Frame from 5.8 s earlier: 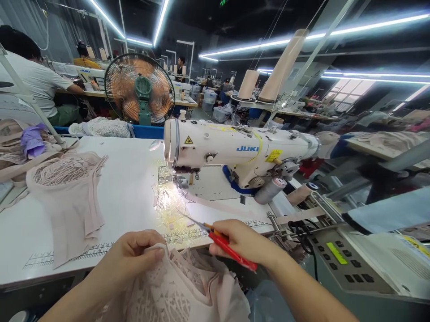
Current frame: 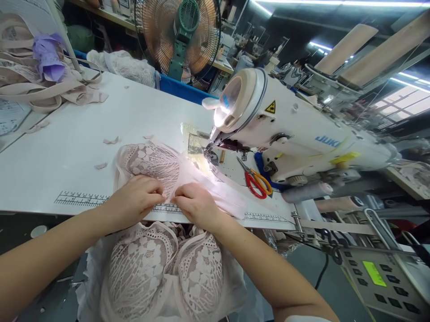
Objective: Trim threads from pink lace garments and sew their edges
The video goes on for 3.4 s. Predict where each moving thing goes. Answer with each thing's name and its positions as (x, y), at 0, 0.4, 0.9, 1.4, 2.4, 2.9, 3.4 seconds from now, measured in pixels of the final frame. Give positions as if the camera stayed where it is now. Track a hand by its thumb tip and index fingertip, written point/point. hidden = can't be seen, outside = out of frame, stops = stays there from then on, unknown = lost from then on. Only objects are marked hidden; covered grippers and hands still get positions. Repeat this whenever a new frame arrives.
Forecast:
pink lace single-cup bra panel: (168, 170) (167, 171) (165, 173) stops
left hand: (155, 198)/(163, 204) (149, 206)/(164, 205) (139, 201)/(150, 201) (121, 199)/(133, 183) (115, 183)/(126, 183) (117, 197)/(130, 179) (114, 196)/(130, 179)
right hand: (176, 199)/(173, 204) (175, 204)/(171, 204) (173, 208)/(167, 207) (172, 211)/(162, 210) (173, 209)/(160, 211) stops

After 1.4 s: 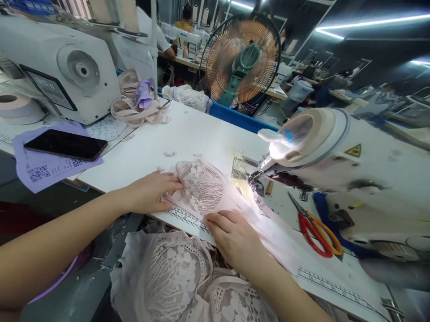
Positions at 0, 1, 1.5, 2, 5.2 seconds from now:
left hand: (171, 203)/(182, 192) (170, 188)/(177, 190) (168, 200)/(180, 187) (166, 199)/(180, 187) unknown
right hand: (214, 230)/(203, 225) (215, 228)/(202, 225) (214, 229)/(201, 226) (213, 230)/(200, 227) (339, 244)/(344, 244)

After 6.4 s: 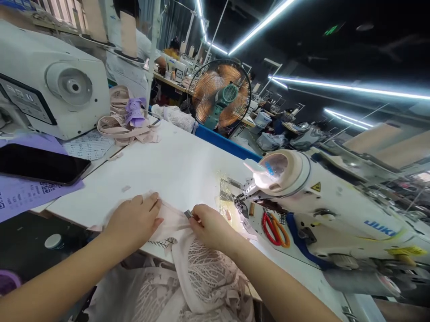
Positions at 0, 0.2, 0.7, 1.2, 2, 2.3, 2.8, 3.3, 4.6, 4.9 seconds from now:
pink lace single-cup bra panel: (191, 255) (185, 250) (177, 245) (177, 247) (177, 246) (177, 246) (177, 247) (177, 247) (174, 246) (172, 246)
small flat gray tool: (189, 215) (168, 191) (155, 190) (153, 193) (154, 192) (153, 192) (160, 196) (170, 199) (147, 191) (149, 192)
right hand: (192, 218)/(196, 223) (175, 196)/(170, 198) (158, 195)/(153, 190) (158, 199)/(155, 197) (159, 197)/(156, 196) (160, 200)/(156, 197) (168, 204)/(164, 203) (178, 209)/(174, 210) (153, 197)/(148, 193) (157, 201)/(151, 198)

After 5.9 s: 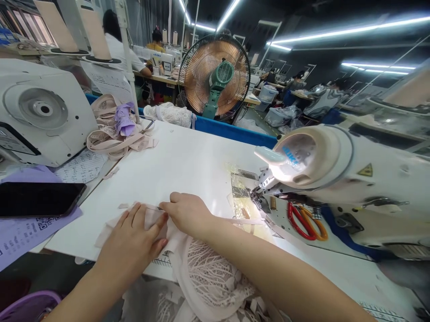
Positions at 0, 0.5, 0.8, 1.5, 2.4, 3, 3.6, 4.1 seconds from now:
pink lace single-cup bra panel: (187, 259) (193, 258) (188, 309) outside outside stops
small flat gray tool: (160, 208) (189, 208) (199, 268) (181, 240) (190, 245) (179, 240) (193, 250) (188, 243)
left hand: (159, 234)/(164, 212) (158, 234)/(163, 215) (161, 250)/(167, 234) (175, 295)/(191, 257) (174, 297)/(190, 257) stops
right hand: (170, 212)/(163, 210) (195, 212)/(194, 219) (206, 272)/(196, 272) (192, 252)/(188, 253) (206, 260)/(197, 259) (192, 255)/(185, 250) (209, 267)/(199, 265) (204, 260)/(194, 255)

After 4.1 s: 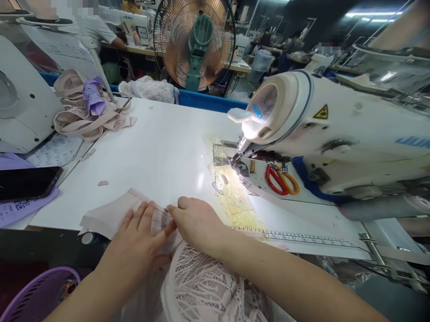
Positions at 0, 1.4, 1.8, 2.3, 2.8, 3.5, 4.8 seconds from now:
pink lace single-cup bra panel: (180, 266) (176, 260) (177, 260) (178, 259) (178, 258) (182, 257) (173, 250)
small flat gray tool: (167, 209) (162, 206) (167, 207) (162, 204) (184, 208) (190, 212) (179, 206)
left hand: (160, 251)/(169, 223) (171, 239)/(173, 217) (168, 242)/(174, 218) (170, 243)/(173, 222) (169, 242)/(177, 217) (170, 240)/(176, 217) (162, 229)/(175, 214)
right hand: (183, 220)/(174, 218) (173, 212)/(169, 212) (181, 216)/(174, 214) (173, 215)/(168, 212) (199, 218)/(188, 215) (206, 223)/(197, 222) (187, 211)/(183, 211)

